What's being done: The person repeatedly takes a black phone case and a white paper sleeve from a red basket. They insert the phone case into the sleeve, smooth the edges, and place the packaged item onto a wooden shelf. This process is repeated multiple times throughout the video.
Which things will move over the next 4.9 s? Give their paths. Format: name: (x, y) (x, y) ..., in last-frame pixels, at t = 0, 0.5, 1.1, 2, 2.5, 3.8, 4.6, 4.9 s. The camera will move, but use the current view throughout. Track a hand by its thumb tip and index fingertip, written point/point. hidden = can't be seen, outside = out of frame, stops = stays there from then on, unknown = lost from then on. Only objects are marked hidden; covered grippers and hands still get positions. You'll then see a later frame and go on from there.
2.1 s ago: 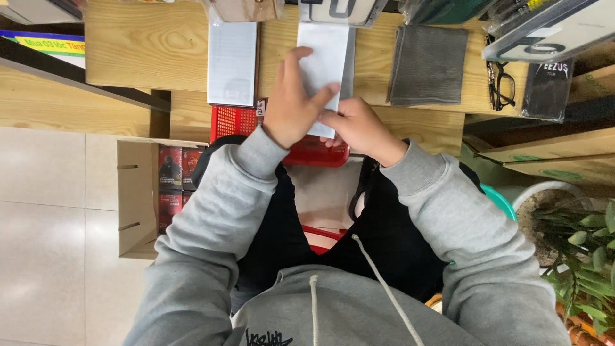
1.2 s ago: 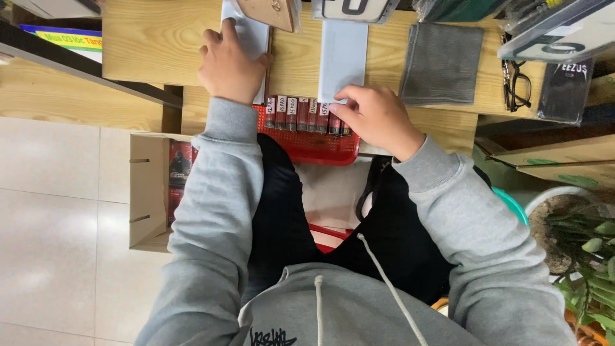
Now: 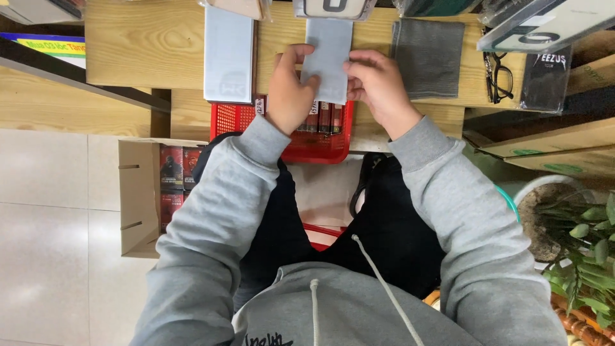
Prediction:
white paper sleeve: (327, 61) (313, 92) (307, 108) (280, 103) (281, 103) (340, 170) (304, 157) (286, 145)
black screen protector with wing logo: hidden hidden hidden (307, 31) (305, 27) (409, 79) (343, 133) (332, 128)
left hand: (314, 79)/(311, 52) (309, 61)/(326, 63) (285, 71)/(355, 58) (267, 65)/(344, 87) (288, 67)/(345, 86) (349, 168)/(391, 161) (322, 103)/(372, 124) (302, 92)/(360, 99)
right hand: (344, 67)/(345, 55) (329, 102)/(317, 102) (308, 157)/(317, 176) (307, 151)/(305, 148) (312, 144)/(305, 134) (473, 31)/(411, 15) (381, 64)/(335, 68) (369, 84)/(351, 41)

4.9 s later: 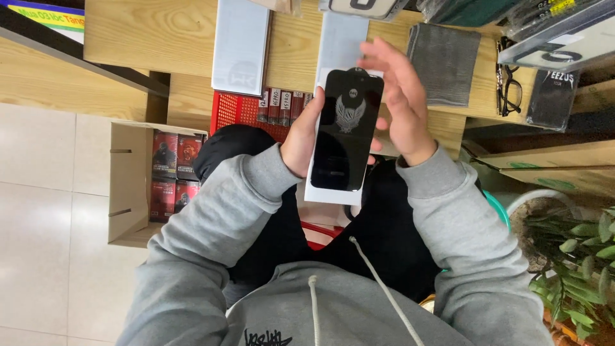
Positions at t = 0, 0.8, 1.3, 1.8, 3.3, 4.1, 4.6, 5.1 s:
white paper sleeve: (338, 154) (292, 114) (324, 143) (305, 113) (319, 137) (325, 125) (313, 114) (282, 102)
black screen protector with wing logo: (347, 130) (303, 89) (334, 126) (309, 96) (330, 133) (330, 119) (311, 98) (275, 79)
left hand: (319, 90)/(377, 102) (261, 52)/(323, 58) (320, 85)/(361, 97) (268, 56)/(335, 72) (327, 90)/(359, 87) (302, 76)/(355, 101) (276, 62)/(328, 62) (232, 52)/(283, 33)
right hand: (396, 89)/(377, 42) (309, 199)/(279, 156) (370, 119)/(346, 64) (304, 191)/(276, 147) (351, 130)/(335, 72) (367, 116)/(371, 49) (353, 136)/(340, 74) (342, 173)/(316, 119)

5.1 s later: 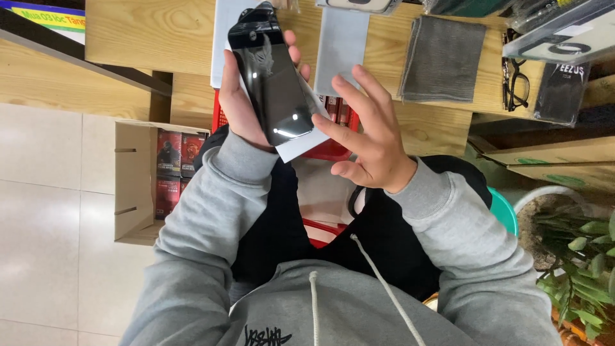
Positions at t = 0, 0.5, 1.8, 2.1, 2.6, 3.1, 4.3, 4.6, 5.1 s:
white paper sleeve: (281, 101) (283, 97) (282, 106) (295, 105) (307, 118) (316, 129) (316, 111) (321, 113) (323, 116)
black screen protector with wing logo: (273, 77) (281, 78) (274, 85) (289, 87) (326, 113) (338, 125) (400, 102) (413, 99) (412, 101)
left hand: (229, 50)/(280, 30) (233, 50)/(289, 35) (224, 51)/(264, 22) (243, 52)/(272, 23) (317, 93)/(321, 47) (350, 124)/(348, 66) (312, 86)/(327, 49) (317, 88)/(333, 54) (325, 89)/(338, 61)
right hand: (340, 173)/(313, 118) (314, 198)/(283, 152) (349, 185)/(318, 132) (336, 195)/(304, 149) (340, 170)/(310, 125) (362, 134)/(339, 86) (457, 52)/(399, 29) (477, 53)/(411, 32) (480, 55)/(409, 30)

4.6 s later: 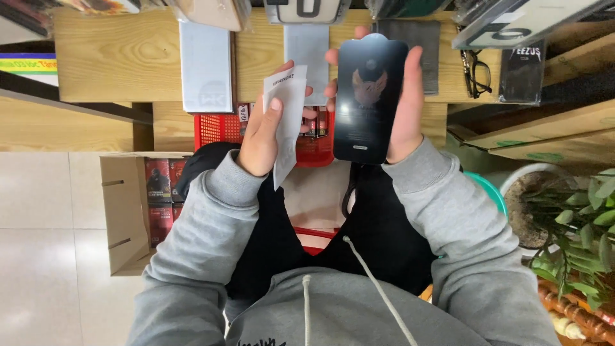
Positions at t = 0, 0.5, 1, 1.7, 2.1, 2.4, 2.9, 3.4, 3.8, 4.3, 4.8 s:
white paper sleeve: (286, 123) (290, 125) (292, 127) (292, 127) (295, 129) (299, 132) (298, 136) (294, 124) stops
black screen protector with wing logo: (369, 99) (369, 100) (369, 106) (365, 106) (364, 105) (364, 107) (357, 112) (365, 78) (361, 78) (351, 82) (348, 84)
left hand: (275, 100)/(292, 66) (285, 100)/(299, 72) (288, 101)/(302, 75) (290, 103)/(303, 77) (291, 102)/(308, 80) (292, 103)/(310, 101) (296, 102)/(301, 101) (299, 107)/(299, 103) (301, 110)/(304, 107) (306, 113)/(308, 106) (309, 113)/(312, 103)
right hand: (417, 50)/(357, 38) (421, 51)/(356, 36) (420, 64)/(355, 37) (412, 63)/(356, 37) (411, 53)/(351, 37) (410, 61)/(352, 37) (387, 88)/(354, 41) (433, 46)/(409, 17) (429, 46)/(405, 22) (401, 45)/(398, 31) (385, 57)/(406, 34)

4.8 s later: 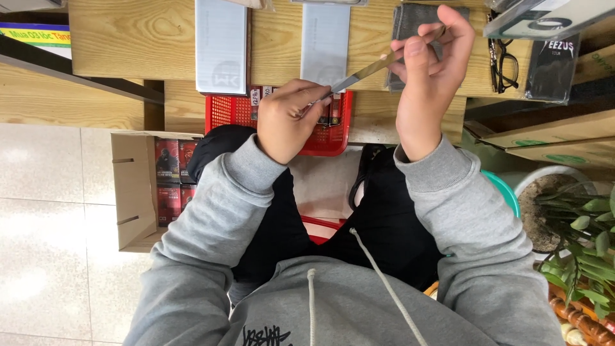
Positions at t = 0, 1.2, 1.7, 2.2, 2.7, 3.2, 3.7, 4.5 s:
white paper sleeve: (309, 106) (317, 122) (323, 126) (326, 125) (304, 105) (301, 82) (339, 103) (335, 92)
black screen protector with wing logo: (370, 69) (327, 75) hidden hidden hidden hidden hidden hidden
left hand: (326, 99)/(329, 88) (316, 82)/(320, 87) (309, 79)/(315, 77) (333, 106)/(332, 95) (289, 67)/(290, 68) (266, 57)/(275, 76) (313, 91)/(313, 109) (330, 102)/(329, 87)
right hand: (413, 41)/(438, 16) (326, 103)/(334, 57) (327, 105)/(325, 69) (334, 95)/(334, 83) (309, 141)/(302, 126) (300, 144)/(299, 152) (348, 74)/(356, 102) (377, 45)/(373, 62)

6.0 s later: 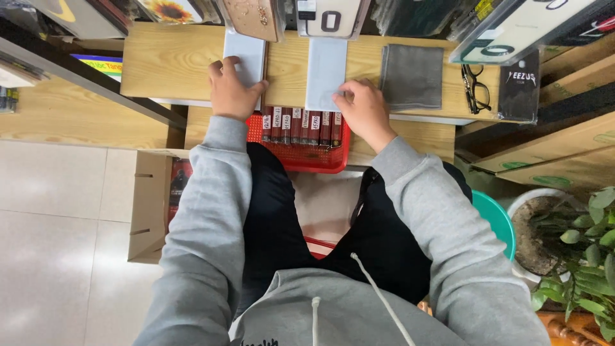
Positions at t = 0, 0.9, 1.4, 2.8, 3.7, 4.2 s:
white paper sleeve: (326, 74) (319, 77) (322, 75) (321, 90) (330, 124) (347, 151)
black screen protector: hidden hidden hidden (326, 58) (344, 75) (367, 96)
left hand: (266, 83)/(237, 63) (316, 76)/(306, 68) (317, 71)/(309, 66) (284, 59)/(348, 59) (323, 99)/(362, 113) (346, 136)/(376, 134)
right hand: (335, 95)/(339, 92) (339, 75)/(337, 76) (342, 70)/(341, 74) (308, 133)/(322, 153) (375, 87)/(351, 66) (395, 90)/(353, 70)

